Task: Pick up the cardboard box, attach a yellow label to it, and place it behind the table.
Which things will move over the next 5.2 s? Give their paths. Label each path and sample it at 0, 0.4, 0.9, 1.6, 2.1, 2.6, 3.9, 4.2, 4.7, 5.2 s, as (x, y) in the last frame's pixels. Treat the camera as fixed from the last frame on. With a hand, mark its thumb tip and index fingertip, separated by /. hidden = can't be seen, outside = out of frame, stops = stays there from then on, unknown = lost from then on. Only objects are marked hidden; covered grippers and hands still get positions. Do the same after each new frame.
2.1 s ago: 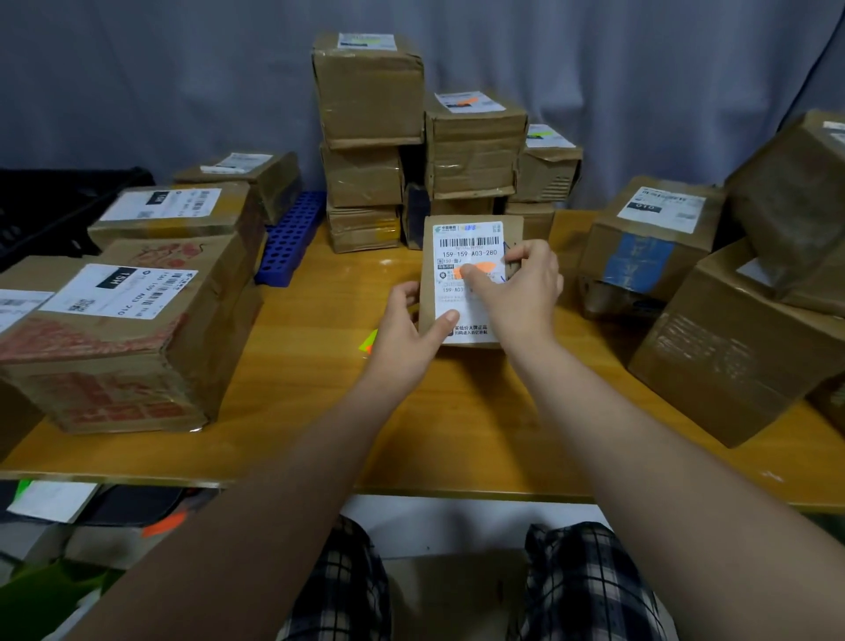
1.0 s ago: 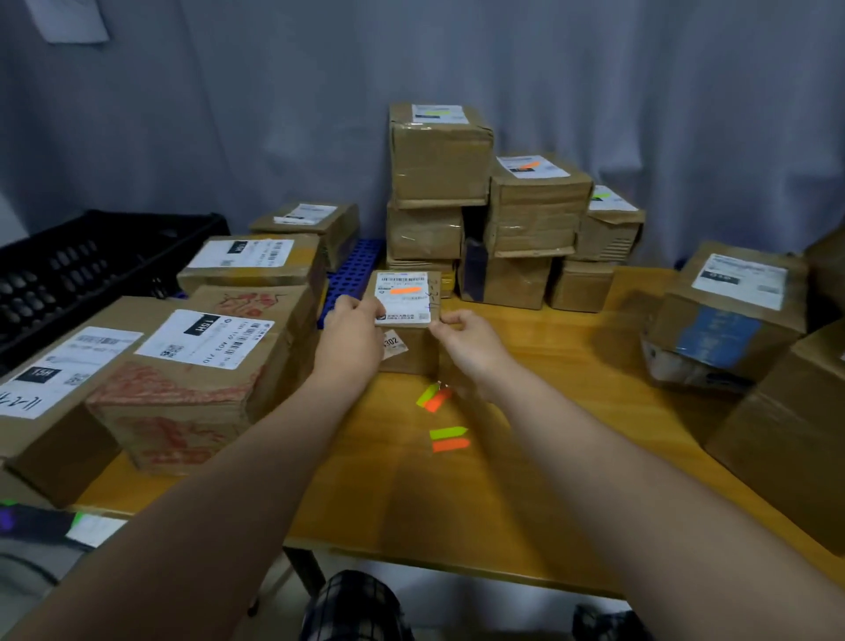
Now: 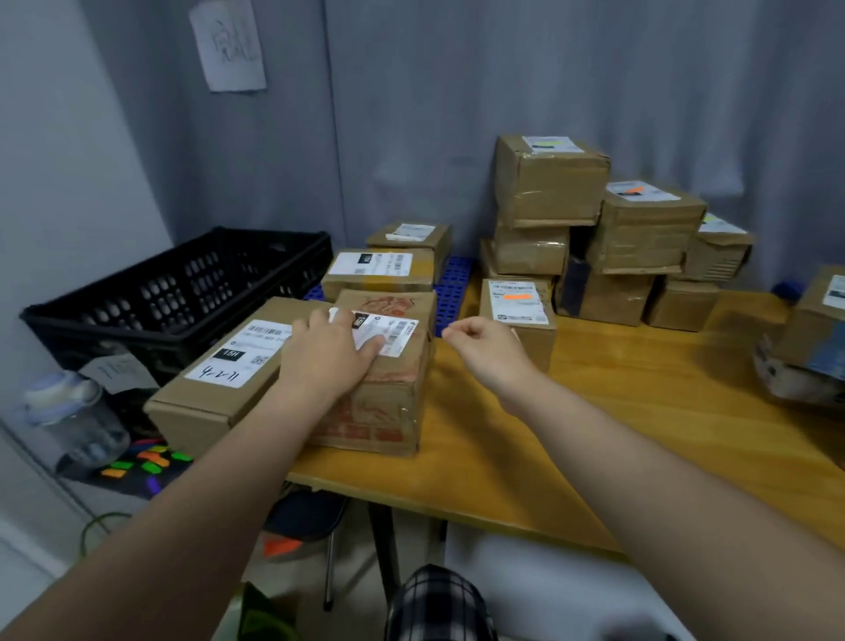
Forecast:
cardboard box with red print: (380, 367) (399, 335) (622, 245) (684, 374) (684, 360) (703, 361) (720, 367) stops
pad of yellow and orange arrow labels: (559, 398) (559, 398) (559, 398) (559, 398) (559, 398) (560, 406) (701, 345) (709, 344) (676, 359) (576, 371)
left hand: (379, 330)/(345, 313) (377, 318)/(360, 298) (601, 304)/(580, 275) (671, 383)/(649, 324) (558, 399)/(521, 381) (557, 419)/(529, 395) (675, 347)/(680, 329) (676, 346)/(686, 330) (655, 363)/(658, 346) (561, 371)/(554, 357)
right hand: (445, 326)/(443, 331) (431, 326)/(444, 314) (678, 286)/(721, 259) (739, 357)/(745, 350) (626, 404)/(612, 373) (654, 394)/(647, 386) (674, 334)/(665, 311) (684, 329)/(676, 313) (657, 339)/(667, 341) (663, 340)/(660, 346)

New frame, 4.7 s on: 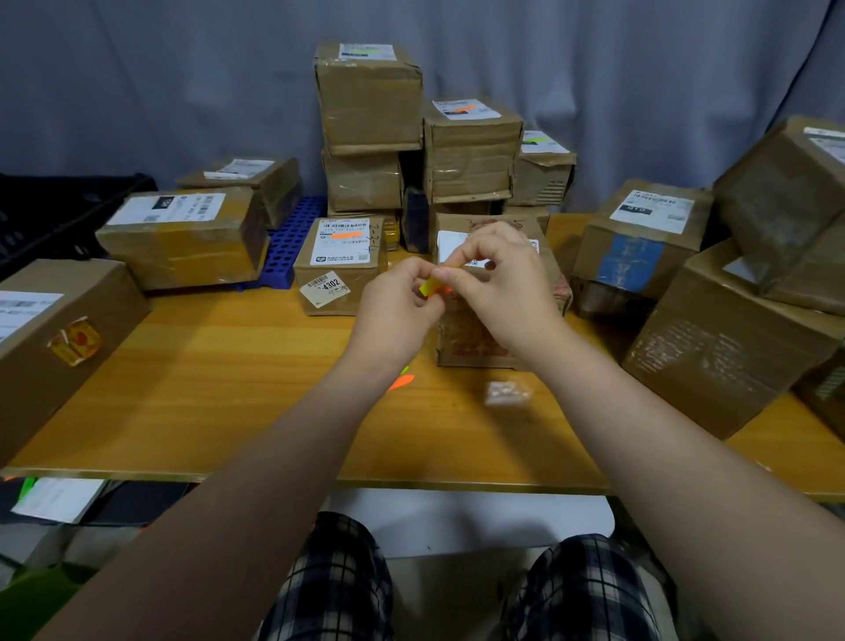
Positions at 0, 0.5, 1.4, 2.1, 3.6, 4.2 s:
cardboard box with red print: (502, 291) (502, 291) (496, 274) (468, 250) (478, 267) (472, 211)
pad of yellow and orange arrow labels: (433, 287) (378, 310) hidden (377, 345) stops
yellow arrow label: hidden (437, 284) (526, 258) (543, 251) (496, 273) (501, 223)
left hand: (444, 293)/(446, 275) (374, 311)/(372, 298) (475, 264)/(444, 253) (441, 245)/(373, 185) (421, 277)/(388, 263) (394, 226)/(369, 214)
right hand: (435, 268)/(444, 268) (450, 268)/(447, 274) (548, 238)/(542, 249) (568, 234)/(559, 237) (503, 261)/(509, 270) (530, 220)/(552, 224)

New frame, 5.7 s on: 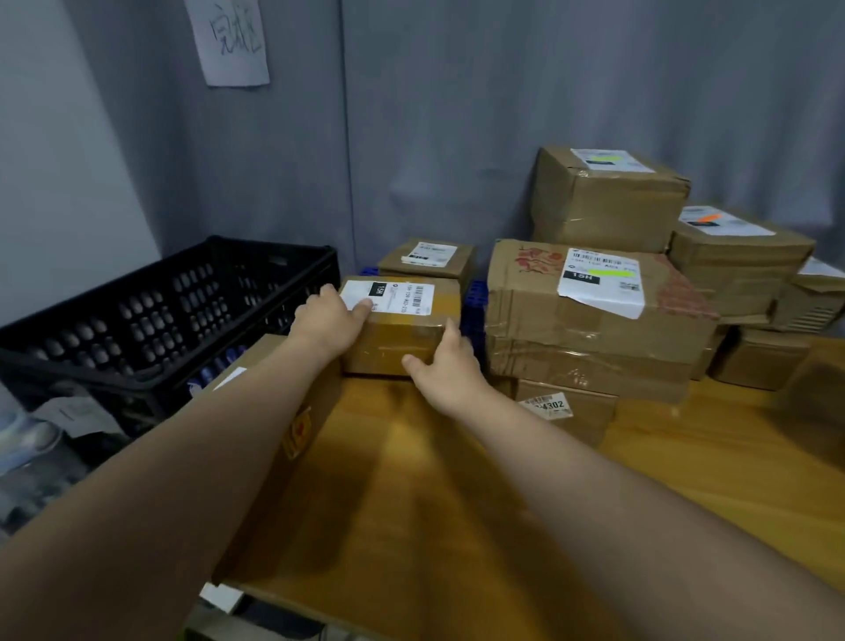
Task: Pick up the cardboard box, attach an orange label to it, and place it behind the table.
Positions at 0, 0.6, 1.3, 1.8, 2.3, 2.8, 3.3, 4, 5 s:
cardboard box with yellow tape: (399, 324) (332, 210) outside outside outside outside stops
pad of yellow and orange arrow labels: (652, 559) (652, 559) (652, 559) (652, 559) (650, 546) (836, 450) (805, 460) (801, 463) (810, 458)
left hand: (366, 295)/(330, 289) (271, 222)/(252, 238) (786, 408)/(736, 381) (670, 569)/(615, 521) (672, 562)/(632, 520) (837, 437)/outside (798, 442)/(831, 443) (800, 436)/(821, 441) (824, 448)/(823, 446)
right hand: (400, 352)/(443, 311) (368, 296)/(440, 225) outside outside outside/(812, 474) outside (819, 450)/(805, 420) (815, 460)/(805, 434) (844, 463)/(825, 433)

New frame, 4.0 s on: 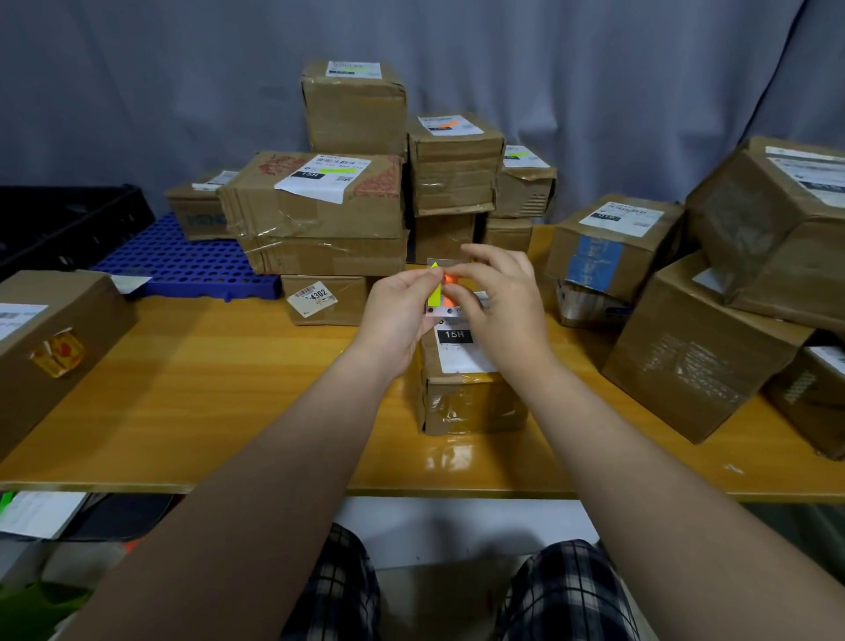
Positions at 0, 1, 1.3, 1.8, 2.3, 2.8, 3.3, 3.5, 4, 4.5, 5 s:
cardboard box with yellow tape: (471, 362) (471, 362) (471, 362) (471, 362) (475, 357) (477, 303) (474, 255) (489, 214) (469, 36) (450, 77) (449, 90)
pad of yellow and orange arrow labels: (441, 289) (444, 284) (445, 280) (383, 320) hidden hidden hidden (377, 398) stops
orange arrow label: hidden hidden hidden (457, 272) (495, 298) (473, 300) (472, 253) (480, 195) outside (446, 38) (446, 38)
left hand: (440, 270)/(452, 272) (448, 274)/(453, 275) (450, 267)/(453, 273) (386, 307)/(380, 306) (448, 314)/(433, 312) (467, 329)/(429, 271) (456, 291)/(413, 234) (454, 228)/(424, 194) (394, 37)/(394, 49) (385, 44)/(386, 60) (267, 120)/(265, 111)
right hand: (448, 285)/(446, 270) (458, 282)/(453, 265) (452, 283)/(453, 280) (456, 264)/(455, 267) (504, 289)/(495, 292) (475, 283)/(469, 295) (514, 241)/(533, 214) (508, 246)/(545, 163) outside/(514, 22) (486, 47)/(504, 29) (337, 126)/(327, 132)

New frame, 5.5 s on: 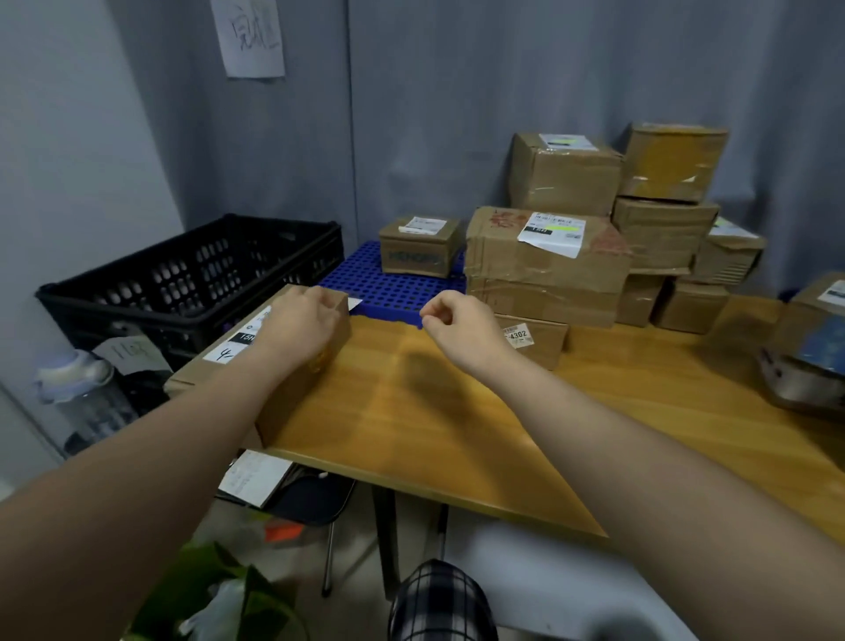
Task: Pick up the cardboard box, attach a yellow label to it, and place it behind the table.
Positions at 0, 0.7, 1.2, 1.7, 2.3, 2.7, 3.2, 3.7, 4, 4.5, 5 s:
long cardboard box marked 4-2-11: (257, 357) (403, 372) (437, 280) (700, 357) (679, 416) (691, 417) (709, 417) (773, 432) stops
pad of yellow and orange arrow labels: (570, 444) (570, 444) (570, 444) (570, 444) (570, 444) (574, 438) (598, 365) (701, 378) (675, 371) (676, 375) (687, 382)
left hand: (334, 307)/(329, 298) (356, 340)/(343, 317) (399, 269)/(387, 243) (675, 329)/(670, 297) (604, 424)/(568, 402) (594, 451)/(566, 431) (629, 377)/(617, 380) (709, 364)/(727, 377) (680, 357)/(684, 356) (668, 362)/(688, 361) (689, 364)/(699, 365)
right hand: (428, 313)/(421, 317) (410, 358)/(427, 317) (475, 313)/(481, 254) (754, 326)/(770, 294) (686, 379)/(700, 371) (693, 382)/(701, 372) (701, 369)/(701, 349) (720, 351)/(717, 344) (691, 365)/(681, 343) (690, 366)/(681, 358) (705, 361)/(699, 364)

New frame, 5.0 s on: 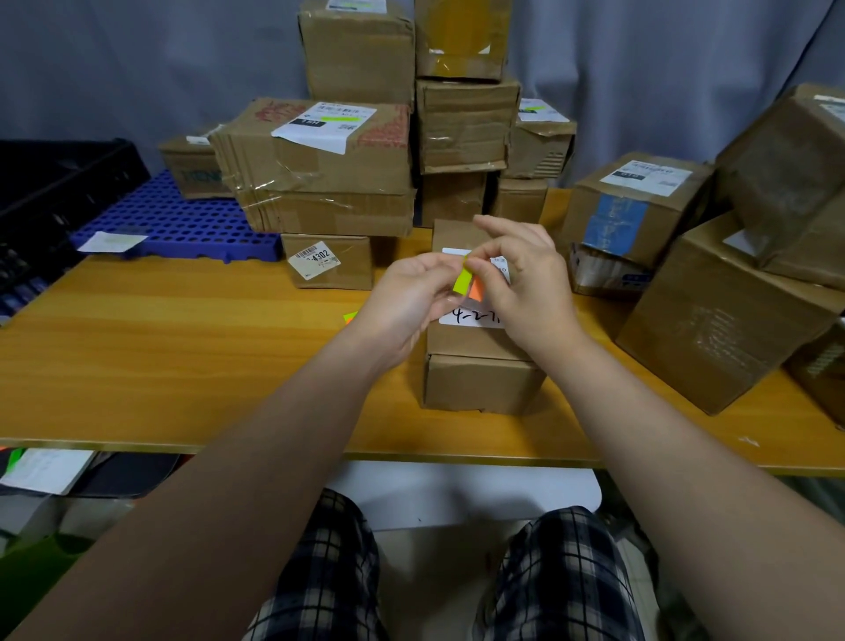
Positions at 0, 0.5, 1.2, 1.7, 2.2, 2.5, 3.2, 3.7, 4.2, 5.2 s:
long cardboard box marked 4-2-11: (481, 325) (481, 325) (481, 325) (481, 325) (484, 319) (485, 319) (274, 338) (318, 291) stops
small flat cardboard box marked 010: (193, 165) (193, 165) (193, 165) (193, 165) (193, 165) (193, 165) (193, 165) (193, 165) (226, 150) outside
pad of yellow and orange arrow labels: (469, 283) (473, 286) (463, 277) (395, 286) hidden hidden hidden (339, 361) hidden hidden
yellow arrow label: hidden hidden hidden (476, 250) (473, 284) (488, 286) (253, 307) (229, 313) hidden hidden
left hand: (457, 264)/(472, 263) (463, 264)/(478, 267) (464, 247)/(472, 257) (386, 263)/(394, 271) (470, 296)/(461, 268) (469, 301)/(443, 259) (214, 311)/(208, 274) (157, 177)/(152, 165) (201, 117)/(159, 117) outside
right hand: (471, 258)/(469, 263) (473, 255)/(471, 258) (467, 261)/(467, 257) (491, 236)/(489, 235) (466, 271)/(489, 250) (498, 278)/(534, 266) (270, 308)/(305, 290) (210, 116)/(218, 114) (206, 36)/(209, 44) outside

